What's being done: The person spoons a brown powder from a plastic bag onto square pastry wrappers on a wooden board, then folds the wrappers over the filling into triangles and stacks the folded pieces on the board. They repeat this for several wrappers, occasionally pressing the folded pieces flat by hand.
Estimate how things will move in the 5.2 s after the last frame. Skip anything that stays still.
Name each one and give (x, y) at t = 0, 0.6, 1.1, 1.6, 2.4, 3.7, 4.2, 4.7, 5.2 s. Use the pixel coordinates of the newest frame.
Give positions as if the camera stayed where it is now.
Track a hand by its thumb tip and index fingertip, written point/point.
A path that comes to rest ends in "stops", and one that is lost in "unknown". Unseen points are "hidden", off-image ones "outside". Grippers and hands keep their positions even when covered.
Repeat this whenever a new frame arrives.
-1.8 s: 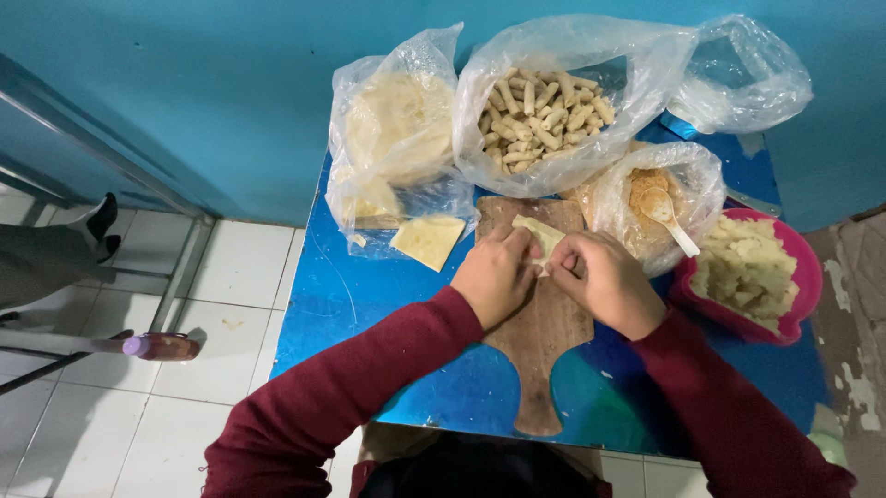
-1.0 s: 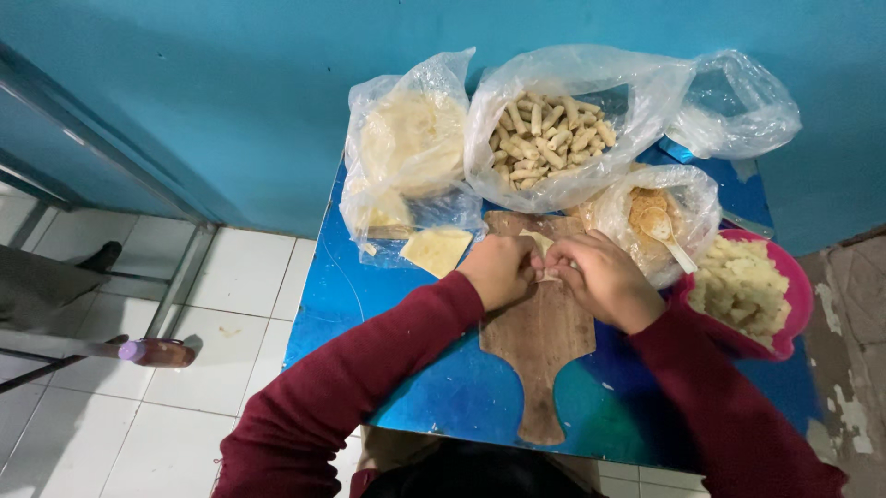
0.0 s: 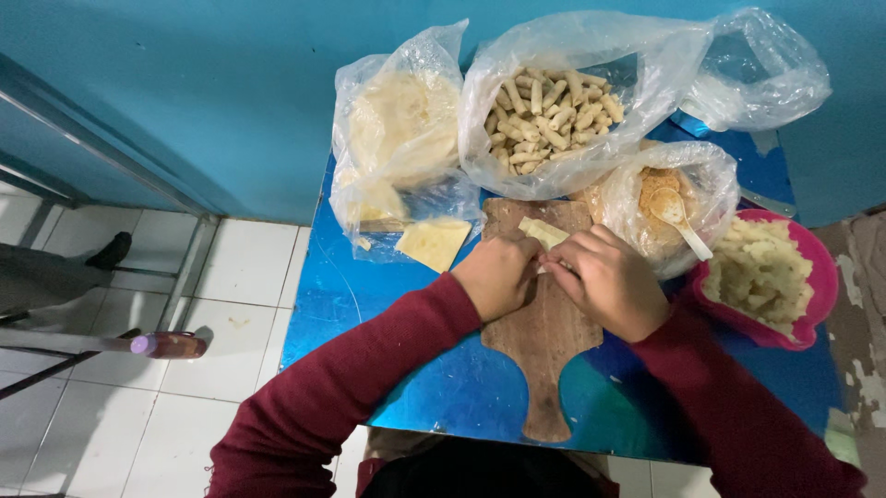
thin pastry wrapper: (541, 266) (543, 267) (548, 262) (545, 259) (558, 263) (551, 325) stops
left hand: (537, 270)/(536, 260) (534, 274)/(537, 259) (529, 262)/(534, 249) (529, 271)/(534, 241) (533, 266)/(532, 252) (538, 358)/(546, 341) (536, 344)/(548, 322) (545, 334)/(536, 316) (539, 343)/(547, 318)
right hand: (551, 270)/(558, 261) (547, 269)/(556, 261) (563, 274)/(554, 260) (566, 279)/(565, 262) (576, 284)/(583, 268) (572, 357)/(561, 340) (566, 345)/(564, 326) stops

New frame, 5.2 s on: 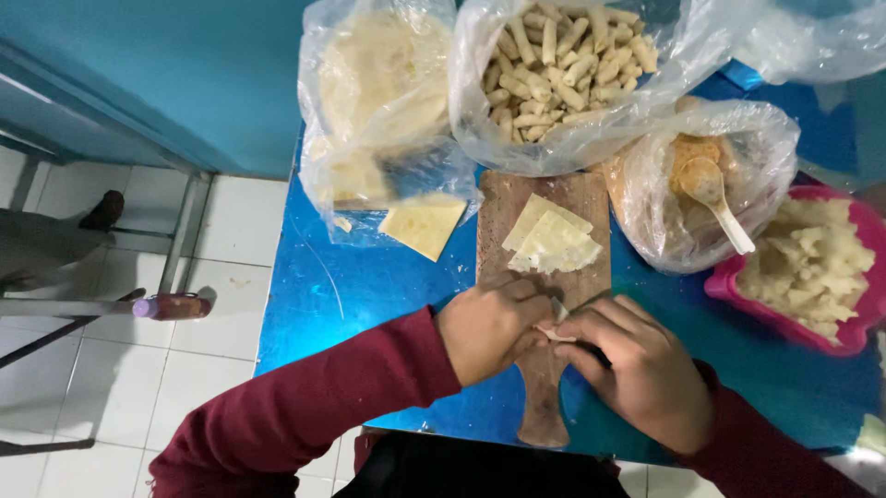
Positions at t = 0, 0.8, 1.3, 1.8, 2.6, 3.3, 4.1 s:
white plastic spoon: (720, 208) (720, 208) (720, 208) (721, 201) (722, 192) (730, 182) (592, 298)
thin pastry wrapper: (555, 325) (548, 316) (548, 300) (589, 256) hidden hidden hidden
thin pastry wrapper: (558, 239) (558, 239) (558, 239) (553, 238) (590, 259) (543, 300) (533, 292)
left hand: (539, 343)/(550, 315) (539, 328)/(548, 311) (521, 265)/(524, 253) (525, 230)/(508, 229) (589, 225)/(584, 207) (524, 303)/(524, 255) (503, 288)/(494, 272)
right hand: (565, 344)/(568, 333) (572, 328)/(563, 308) (569, 319)/(558, 289) (599, 265)/(593, 237) (728, 211)/(742, 183) (770, 175)/(758, 168) (626, 311)/(620, 291)

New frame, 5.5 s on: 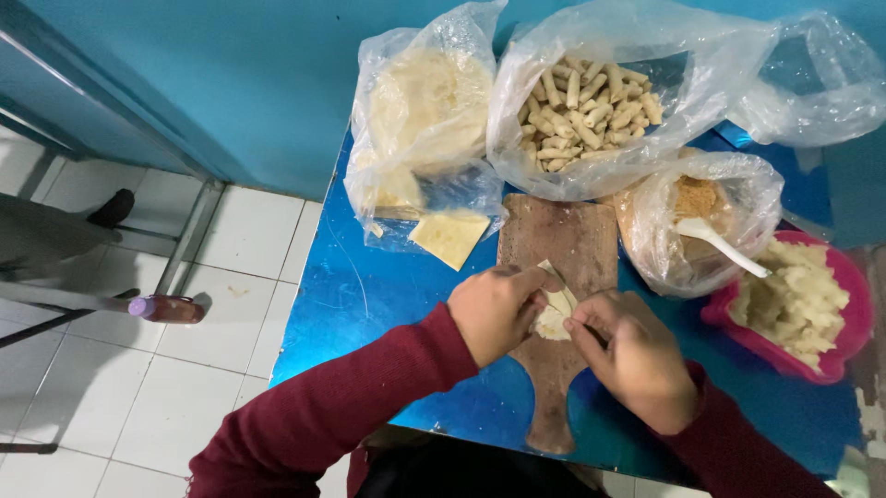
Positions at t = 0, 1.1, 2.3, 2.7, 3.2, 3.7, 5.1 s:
thin pastry wrapper: (556, 297) (551, 287) (549, 295) (545, 283) (551, 282) (547, 268) hidden
left hand: (543, 299)/(555, 287) (536, 323)/(535, 303) (526, 298)/(539, 287) (530, 302)/(548, 281) (530, 300)/(542, 279) (532, 288)/(538, 270) (528, 292)/(529, 268)
right hand: (572, 327)/(582, 321) (561, 319)/(564, 312) (555, 302)/(561, 296) (554, 306)/(558, 298) (553, 302)/(561, 288) (564, 301)/(547, 276) (718, 259)/(737, 234)

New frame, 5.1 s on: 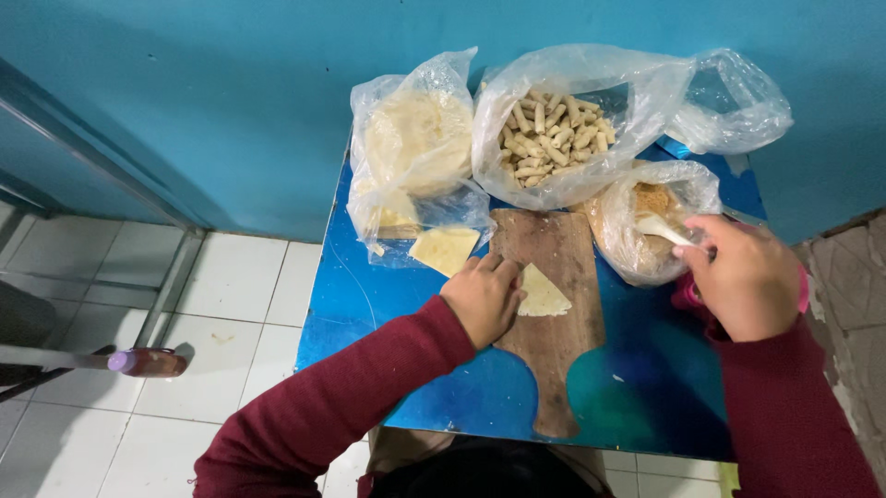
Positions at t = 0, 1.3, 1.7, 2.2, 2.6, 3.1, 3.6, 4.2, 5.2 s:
white plastic spoon: (670, 234) (676, 201) (692, 223) (573, 285) (570, 287) (572, 285) (611, 270) (666, 239) (666, 239)
thin pastry wrapper: (541, 293) (541, 293) (541, 293) (541, 291) (542, 291) (545, 290) (542, 289) (550, 287) (538, 272)
left hand: (520, 294)/(518, 273) (522, 295)/(517, 276) (516, 294)/(510, 271) (512, 289)/(509, 267) (517, 286)/(521, 265) (519, 288)/(527, 264) (517, 286)/(524, 262) (530, 293)/(539, 258) (526, 303)/(532, 287)
right hand: (677, 248)/(689, 226) (694, 188)/(684, 192) (735, 212)/(720, 215) (601, 278)/(591, 276) (599, 284)/(592, 278) (602, 280)/(594, 278) (663, 262)/(643, 271) (585, 285)/(592, 279) (551, 301)/(553, 287)

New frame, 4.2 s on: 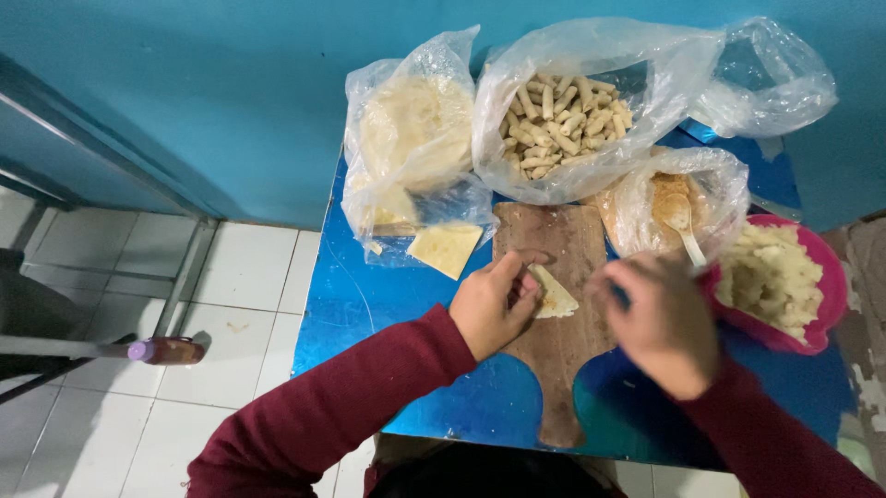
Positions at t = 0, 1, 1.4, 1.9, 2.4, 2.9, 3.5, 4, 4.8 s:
thin pastry wrapper: (552, 295) (541, 287) (536, 285) (542, 281) (536, 280) (538, 279) (535, 271) (530, 265) (550, 235)
left hand: (535, 295)/(545, 257) (531, 305)/(537, 288) (531, 316)/(531, 287) (532, 285)/(528, 271) (527, 295)/(529, 277) (522, 284)/(531, 271) (523, 286)/(524, 273) (515, 269)/(526, 254) (463, 247)/(451, 238)
right hand: (594, 287)/(602, 280) (558, 304)/(560, 288) (552, 305)/(550, 290) (548, 295)/(558, 287) (547, 298)/(544, 285) (544, 284)/(544, 276) (552, 279)/(546, 271) (558, 281)/(540, 262) (562, 243)/(561, 233)

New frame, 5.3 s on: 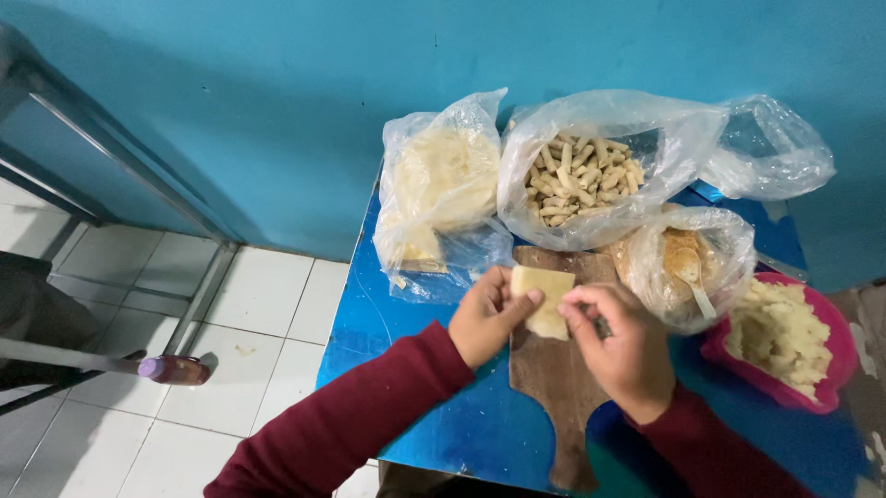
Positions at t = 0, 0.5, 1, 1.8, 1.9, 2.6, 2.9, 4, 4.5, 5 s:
small stack of pastry wrappers: (543, 297) (560, 296) (551, 294) (509, 279) (512, 277) (545, 293) (544, 299) (503, 286) (517, 288) (547, 303)
left hand: (536, 292)/(531, 290) (527, 305)/(540, 310) (539, 317)/(536, 313) (490, 289)/(493, 279) (494, 287)/(496, 279) (535, 318)/(538, 315) (537, 315)/(539, 314) (481, 290)/(494, 284) (496, 290)/(506, 286) (538, 319)/(545, 317)
right hand: (563, 307)/(572, 293) (554, 327)/(564, 308) (566, 323)/(565, 309) (560, 311)/(561, 302) (559, 314)/(559, 305) (559, 328)/(562, 307) (566, 322)/(564, 312) (568, 331)/(565, 318) (564, 338)/(574, 314) (561, 335)/(565, 312)

